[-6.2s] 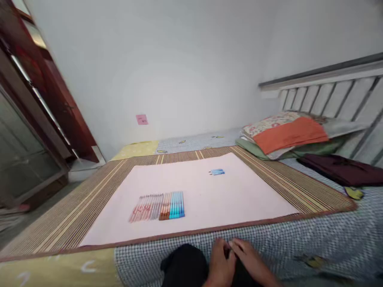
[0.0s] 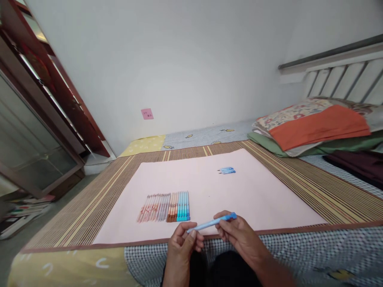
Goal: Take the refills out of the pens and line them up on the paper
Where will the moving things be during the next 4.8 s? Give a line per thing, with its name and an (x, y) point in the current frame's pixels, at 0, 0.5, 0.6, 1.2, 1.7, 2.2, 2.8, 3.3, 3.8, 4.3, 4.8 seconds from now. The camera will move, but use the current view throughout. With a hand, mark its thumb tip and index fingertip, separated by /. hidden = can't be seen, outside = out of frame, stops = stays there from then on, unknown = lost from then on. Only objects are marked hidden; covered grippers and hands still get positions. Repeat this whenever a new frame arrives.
blue pen barrel with knob top: (218, 221) (218, 221) (218, 222) (221, 225) (218, 224) (216, 223) (218, 225) stops
light blue pen grip section: (194, 229) (198, 240) (199, 241) (205, 238) (196, 239) (197, 241) (201, 247) (202, 247) (203, 246) (203, 249) (206, 245)
left hand: (196, 228)/(196, 226) (203, 240)/(201, 236) (203, 240)/(202, 238) (202, 235)/(204, 247) (201, 235)/(200, 238) (204, 241)/(201, 240) (208, 245)/(208, 241) (197, 231)/(208, 252) (199, 232)/(212, 251) (200, 238)/(211, 249) (206, 249)/(205, 251)
right hand: (219, 219)/(215, 220) (211, 223)/(210, 226) (211, 224)/(211, 230) (213, 226)/(214, 234) (215, 226)/(208, 226) (213, 224)/(205, 228) (212, 224)/(206, 231) (212, 227)/(206, 233) (213, 226)/(208, 232) (214, 229)/(209, 235) (216, 236)/(212, 237)

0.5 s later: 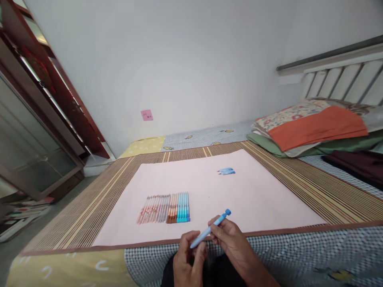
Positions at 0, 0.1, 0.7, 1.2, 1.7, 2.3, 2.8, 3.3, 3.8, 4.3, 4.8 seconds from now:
blue pen barrel with knob top: (217, 222) (218, 223) (221, 226) (217, 225) (216, 224) (218, 226) (218, 226) (220, 227) (220, 229) (219, 229) (226, 238)
light blue pen grip section: (197, 241) (199, 242) (204, 239) (196, 240) (197, 242) (201, 248) (202, 248) (203, 248) (203, 250) (205, 246) (209, 260)
left hand: (203, 241)/(200, 237) (203, 241)/(202, 239) (201, 236)/(203, 248) (201, 236)/(200, 240) (203, 242)/(200, 241) (208, 246)/(207, 242) (197, 232)/(208, 253) (198, 233)/(211, 252) (199, 239)/(211, 250) (206, 250)/(205, 253) (203, 253)/(214, 266)
right hand: (210, 224)/(210, 227) (211, 225)/(211, 231) (212, 227)/(213, 235) (214, 227)/(208, 227) (213, 225)/(205, 229) (211, 225)/(205, 232) (211, 228)/(206, 234) (213, 227)/(208, 233) (214, 230)/(209, 236) (216, 237)/(212, 238) (218, 248)/(212, 244)

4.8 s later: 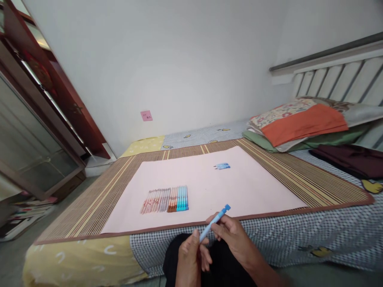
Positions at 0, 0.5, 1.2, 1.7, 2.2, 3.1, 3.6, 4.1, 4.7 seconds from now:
blue pen barrel with knob top: (218, 217) (219, 226) (211, 175) (210, 171) (208, 175) (196, 186) (204, 191) stops
light blue pen grip section: (203, 234) (204, 242) (198, 181) (193, 177) (194, 176) (188, 174) (199, 176) stops
thin white pen refill: hidden hidden hidden (202, 176) (199, 174) (193, 171) (207, 175) (213, 172) (208, 180)
left hand: (198, 229)/(209, 242) (199, 242)/(203, 251) (198, 183)/(197, 186) (193, 178)/(193, 179) (193, 178)/(192, 179) (187, 173)/(187, 181) (198, 175)/(198, 181) (197, 175)/(197, 181) (202, 177)/(201, 182)
right hand: (210, 223)/(206, 222) (212, 230)/(205, 231) (207, 174)/(206, 178) (205, 170)/(207, 173) (205, 174)/(206, 176) (192, 187)/(199, 198) (206, 172)/(207, 174) (218, 167)/(218, 170) (205, 180)/(202, 183)

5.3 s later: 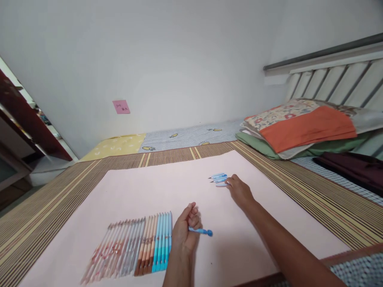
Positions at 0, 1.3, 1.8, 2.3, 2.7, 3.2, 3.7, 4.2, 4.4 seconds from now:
thin white pen refill: hidden hidden (229, 178) (227, 186) (218, 192) (222, 187) (222, 184) stops
right hand: (229, 184)/(226, 185) (226, 181)/(224, 183) (228, 171)/(225, 179) (226, 186)/(229, 187) (227, 190)/(226, 191) (229, 185)/(228, 189) (228, 183)/(227, 186) (230, 182)/(228, 184) (236, 183)/(236, 185)

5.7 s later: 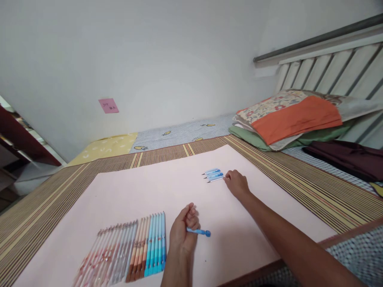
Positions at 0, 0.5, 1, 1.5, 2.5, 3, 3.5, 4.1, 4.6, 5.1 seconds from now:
blue pen barrel with knob top: (199, 231) (200, 232) (196, 227) (196, 225) (218, 182) stops
left hand: (192, 205)/(192, 205) (192, 205)/(193, 206) (182, 200)/(188, 202) (177, 201)/(185, 199) (183, 204)/(186, 202) stops
right hand: (225, 177)/(226, 179) (225, 177)/(226, 179) (225, 177)/(226, 175) (198, 228)/(196, 227) (222, 180)/(220, 181) (221, 180)/(219, 181) (222, 182)/(221, 185) (221, 180)/(218, 182) stops

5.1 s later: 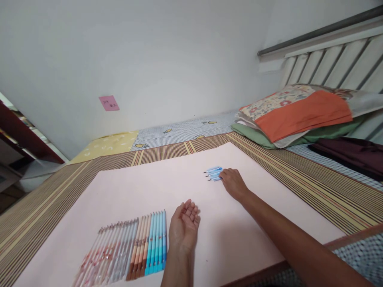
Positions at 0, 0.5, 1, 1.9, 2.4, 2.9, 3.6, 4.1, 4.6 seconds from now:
left hand: (187, 203)/(189, 201) (186, 204)/(189, 201) (187, 203)/(189, 202) (186, 203)/(189, 202) (186, 270)/(192, 275) unknown
right hand: (222, 177)/(220, 180) (230, 176)/(229, 174) (225, 178)/(226, 175) (239, 195)/(238, 193) unknown

